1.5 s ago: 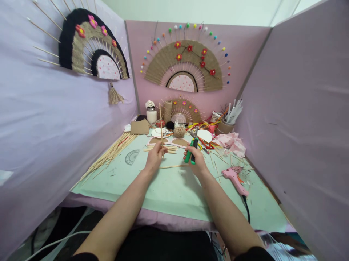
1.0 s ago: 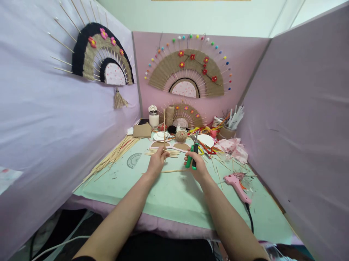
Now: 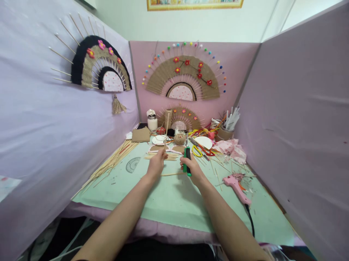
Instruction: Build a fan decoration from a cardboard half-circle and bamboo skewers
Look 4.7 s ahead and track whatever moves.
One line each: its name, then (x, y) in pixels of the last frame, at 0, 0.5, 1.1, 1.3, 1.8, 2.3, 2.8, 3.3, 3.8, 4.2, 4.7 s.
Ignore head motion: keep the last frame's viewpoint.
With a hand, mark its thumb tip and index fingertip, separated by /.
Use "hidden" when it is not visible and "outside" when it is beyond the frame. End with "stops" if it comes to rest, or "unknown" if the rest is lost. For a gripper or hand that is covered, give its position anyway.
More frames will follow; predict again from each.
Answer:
green and black cutting pliers: (187, 158) (185, 157) (187, 157) (187, 157) (188, 158) (189, 157) (193, 155) (193, 155) (193, 156) (198, 155) (197, 154)
bamboo skewer: (167, 133) (183, 131) (183, 138) (183, 140) (181, 141) (183, 141) (171, 152) (167, 158) hidden hidden hidden
left hand: (165, 154)/(167, 153) (160, 139)/(165, 137) (164, 139)/(168, 138) (164, 140)/(168, 138) (165, 141)/(169, 139) (168, 142)/(172, 139) (161, 154)/(164, 155) (156, 161)/(158, 162) (160, 161)/(161, 163) (164, 173)/(163, 173) (162, 171)/(162, 172)
right hand: (180, 157)/(182, 153) (178, 159)/(179, 155) (181, 157)/(182, 154) (181, 156)/(182, 154) (181, 157)/(182, 155) (182, 158)/(186, 158) (186, 153)/(190, 154) (187, 154)/(189, 153) (186, 154)/(189, 153) (191, 152)/(194, 150) (190, 152)/(193, 151)

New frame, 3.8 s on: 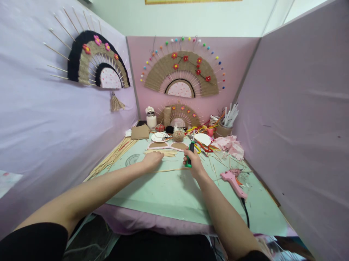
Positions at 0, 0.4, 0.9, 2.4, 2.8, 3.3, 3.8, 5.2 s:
bamboo skewer: hidden (174, 168) (172, 165) (159, 144) (163, 134) stops
left hand: (159, 157)/(160, 159) (163, 168)/(162, 169) (161, 167)/(161, 168) (164, 152)/(166, 153) (164, 154)/(165, 148) (164, 154)/(166, 151) (164, 154)/(165, 151) (165, 153)/(165, 154)

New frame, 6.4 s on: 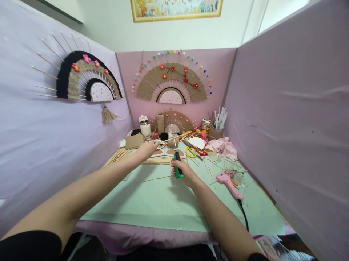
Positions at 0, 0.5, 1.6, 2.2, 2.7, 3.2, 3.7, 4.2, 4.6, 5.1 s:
green and black cutting pliers: (178, 160) (177, 162) (177, 162) (177, 162) (181, 161) (183, 158) stops
bamboo skewer: (171, 138) (170, 144) (170, 146) (170, 147) (172, 148) (163, 159) hidden hidden hidden hidden
bamboo skewer: (160, 178) (160, 178) (160, 178) (160, 178) (160, 178) (160, 178) (160, 178) (160, 178) (155, 166) (140, 144)
left hand: (153, 147)/(156, 145) (156, 148)/(157, 147) (154, 151)/(157, 149) (154, 151)/(157, 149) (160, 151)/(162, 148) (152, 163)/(153, 165) (154, 170)/(156, 171) (155, 172)/(156, 173) (154, 168)/(152, 170) (153, 153)/(160, 155)
right hand: (171, 161)/(172, 160) (171, 161)/(172, 160) (172, 162)/(173, 160) (171, 163)/(173, 161) (174, 161)/(179, 160) (176, 157)/(180, 157) (176, 156)/(180, 157) (180, 155)/(183, 154) (181, 155)/(185, 153) (178, 156)/(182, 154)

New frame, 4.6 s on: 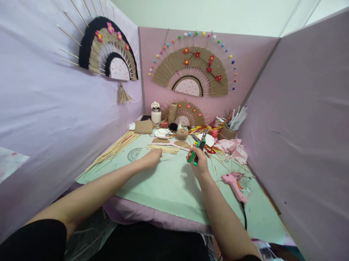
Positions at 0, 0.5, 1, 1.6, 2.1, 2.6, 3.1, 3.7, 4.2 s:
green and black cutting pliers: (198, 149) (195, 149) (194, 149) (193, 150) (194, 150) (193, 150) (192, 151) stops
bamboo skewer: (168, 152) (157, 127) (159, 133) (162, 132) (165, 132) (168, 132) (168, 132) (170, 130) (175, 131)
left hand: (161, 155)/(159, 156) (164, 140)/(170, 143) (173, 150)/(173, 151) (170, 152)/(168, 157) (170, 153)/(171, 153) (171, 154)/(173, 154) (171, 154)/(172, 155) (170, 153)/(171, 154) (166, 144)/(167, 145)
right hand: (192, 146)/(196, 146) (190, 148)/(193, 146) (188, 148)/(190, 146) (188, 148)/(191, 147) (187, 148)/(191, 148) (187, 148)/(189, 148) (185, 149)/(188, 147) stops

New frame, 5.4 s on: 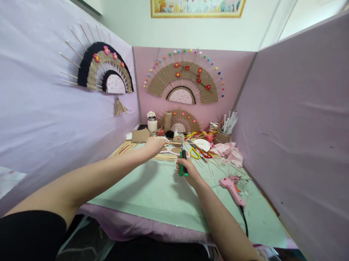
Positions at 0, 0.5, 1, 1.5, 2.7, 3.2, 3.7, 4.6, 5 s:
green and black cutting pliers: (183, 159) (184, 160) (188, 158) (194, 156) (193, 155) (194, 155) (181, 153) (173, 154) (172, 154)
bamboo skewer: (174, 143) (176, 144) (179, 145) (164, 151) hidden hidden hidden hidden hidden
bundle of short cut bamboo sticks: (164, 157) (164, 157) (164, 157) (164, 157) (160, 154) (155, 144) (155, 143) (141, 138) (148, 142)
left hand: (162, 144)/(161, 145) (165, 145)/(163, 146) (167, 145)/(168, 145) (155, 151)/(158, 152) (162, 155)/(163, 156) (166, 148)/(166, 152) (173, 151)/(171, 155) (165, 147)/(164, 151) (172, 153)/(168, 155)
right hand: (178, 158)/(178, 157) (178, 158)/(180, 158) (181, 157)/(186, 157) (187, 153)/(190, 153) (187, 153)/(190, 153) (188, 152)/(192, 154) (176, 161)/(183, 153) (170, 162)/(172, 154) (168, 163)/(172, 151)

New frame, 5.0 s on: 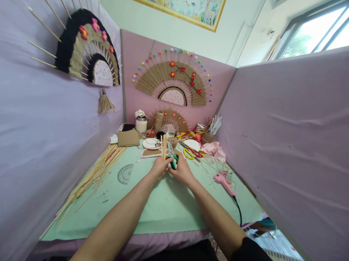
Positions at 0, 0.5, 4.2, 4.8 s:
green and black cutting pliers: (173, 158) (177, 152) (220, 126) (220, 126)
bundle of short cut bamboo sticks: (164, 149) (159, 148) (175, 162) (178, 154)
left hand: (177, 157)/(170, 159) (172, 153)/(166, 156) (176, 169)/(173, 168) (177, 157)/(173, 164)
right hand: (170, 168)/(173, 154) (181, 154)/(178, 158) (170, 145)/(173, 156) (180, 141)/(177, 148)

